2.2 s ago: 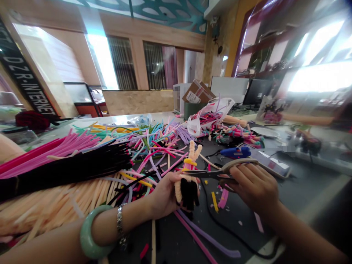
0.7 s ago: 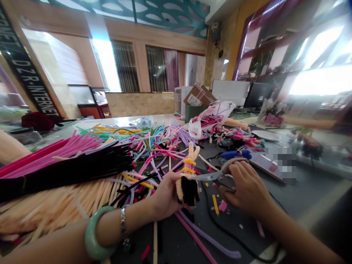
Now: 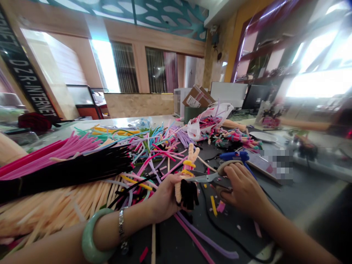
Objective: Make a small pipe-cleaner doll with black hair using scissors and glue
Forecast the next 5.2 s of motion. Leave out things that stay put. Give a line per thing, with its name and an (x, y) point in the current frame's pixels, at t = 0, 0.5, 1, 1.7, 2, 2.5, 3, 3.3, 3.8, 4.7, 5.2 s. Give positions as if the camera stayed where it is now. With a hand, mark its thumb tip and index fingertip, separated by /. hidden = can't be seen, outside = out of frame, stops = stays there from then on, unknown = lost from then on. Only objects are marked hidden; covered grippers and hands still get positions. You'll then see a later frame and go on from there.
left hand: (184, 178)/(194, 192) (186, 175)/(194, 190) (197, 190)/(198, 183) (194, 198)/(191, 180) (195, 196)/(192, 178) (192, 194)/(193, 184) (192, 193)/(189, 185) (194, 192)/(191, 183) (193, 194)/(191, 186) stops

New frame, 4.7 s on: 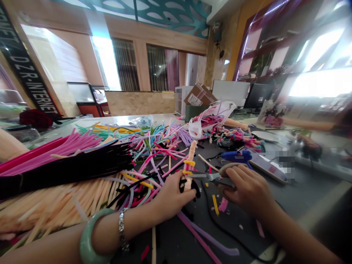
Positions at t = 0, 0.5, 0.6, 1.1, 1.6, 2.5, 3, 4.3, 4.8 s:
left hand: (194, 191)/(191, 186) (194, 191)/(193, 185) (194, 192)/(194, 184) (194, 192)/(192, 186) (193, 192)/(192, 185) (193, 191)/(190, 186) (193, 191)/(189, 188) (191, 187)/(187, 183) (190, 185)/(187, 182)

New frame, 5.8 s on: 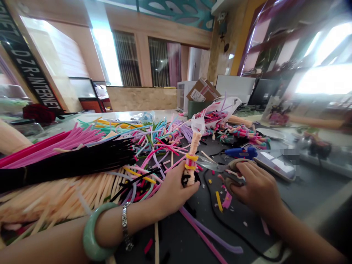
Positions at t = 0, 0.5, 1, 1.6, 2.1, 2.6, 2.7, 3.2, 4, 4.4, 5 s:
pipe-cleaner doll with black hair: (191, 163) (191, 164) (190, 164) (190, 163) (187, 163) (187, 166) (187, 166) (188, 168) stops
scissors with grey handles: (221, 169) (221, 170) (220, 173) (220, 172) (219, 173) (219, 174) (219, 174) (219, 180) (221, 182) (223, 181) (223, 179)
left hand: (197, 181)/(194, 173) (190, 182)/(192, 160) unknown
right hand: (229, 175)/(232, 173) (228, 177)/(230, 174) (231, 181)/(230, 178) (227, 179)/(228, 176) (225, 180)/(227, 177) (226, 180)/(226, 177) (227, 180)/(227, 178) (221, 186)/(226, 184) (221, 193)/(228, 189) (222, 193)/(231, 191) (229, 187)/(229, 181)

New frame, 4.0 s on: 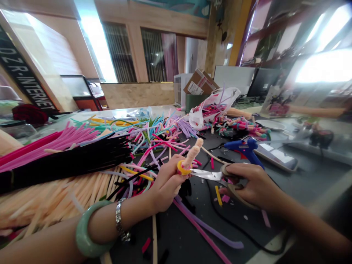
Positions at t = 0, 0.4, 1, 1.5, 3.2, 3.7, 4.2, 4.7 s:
left hand: (184, 174)/(185, 177) (186, 174)/(189, 178) (186, 174)/(187, 179) (185, 172)/(189, 178) (186, 168)/(185, 176) (190, 166)/(185, 172) (189, 167)/(182, 169) (189, 168)/(183, 169)
right hand: (220, 187)/(227, 183) (221, 188)/(230, 185) (228, 181)/(228, 175) (235, 180)/(231, 176) (227, 186)/(233, 177) (233, 188)/(235, 180) (230, 194)/(233, 185) (232, 191)/(232, 189)

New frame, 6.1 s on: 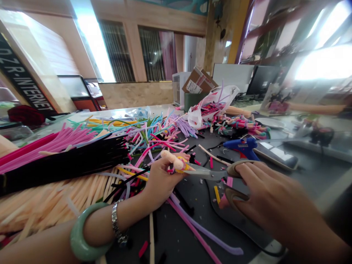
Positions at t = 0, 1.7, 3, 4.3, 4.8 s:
pipe-cleaner doll with black hair: (179, 164) hidden (185, 172) (188, 181) (188, 180)
scissors with grey handles: (219, 175) (227, 189) (226, 169) (229, 168) (224, 169)
right hand: (230, 188)/(233, 177) (238, 206)/(242, 216) (238, 175)/(242, 169) (235, 171)/(245, 165) (231, 178)/(236, 170)

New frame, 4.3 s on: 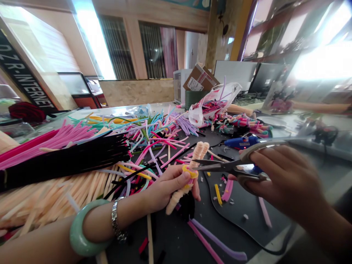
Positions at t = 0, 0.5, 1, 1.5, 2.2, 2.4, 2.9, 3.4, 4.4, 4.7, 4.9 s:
pipe-cleaner doll with black hair: (188, 179) (188, 178) (190, 182) (189, 179) (188, 180) (188, 180) (180, 163) (183, 160) (199, 190) (199, 185) (194, 175)
scissors with grey handles: (230, 166) (225, 168) (224, 177) (228, 175) (230, 181) (231, 185) (237, 170) (233, 173) (242, 179) (249, 187) (277, 167)
left hand: (195, 173)/(197, 195) (194, 172)/(197, 195) (199, 178)/(201, 196) (193, 174)/(198, 194) (193, 174)/(197, 193) (194, 177)/(197, 192) (182, 155)/(190, 164) (185, 157)/(187, 161) (210, 200)/(205, 184) unknown
right hand: (236, 169)/(246, 164) (232, 176)/(237, 168) (230, 194)/(234, 179) (236, 192)/(242, 183) (236, 203)/(250, 200) (237, 213)/(246, 205) (232, 191)/(250, 194) (236, 183)/(244, 189) (216, 193)/(224, 189) (219, 192)/(228, 188) (231, 177)/(243, 174)

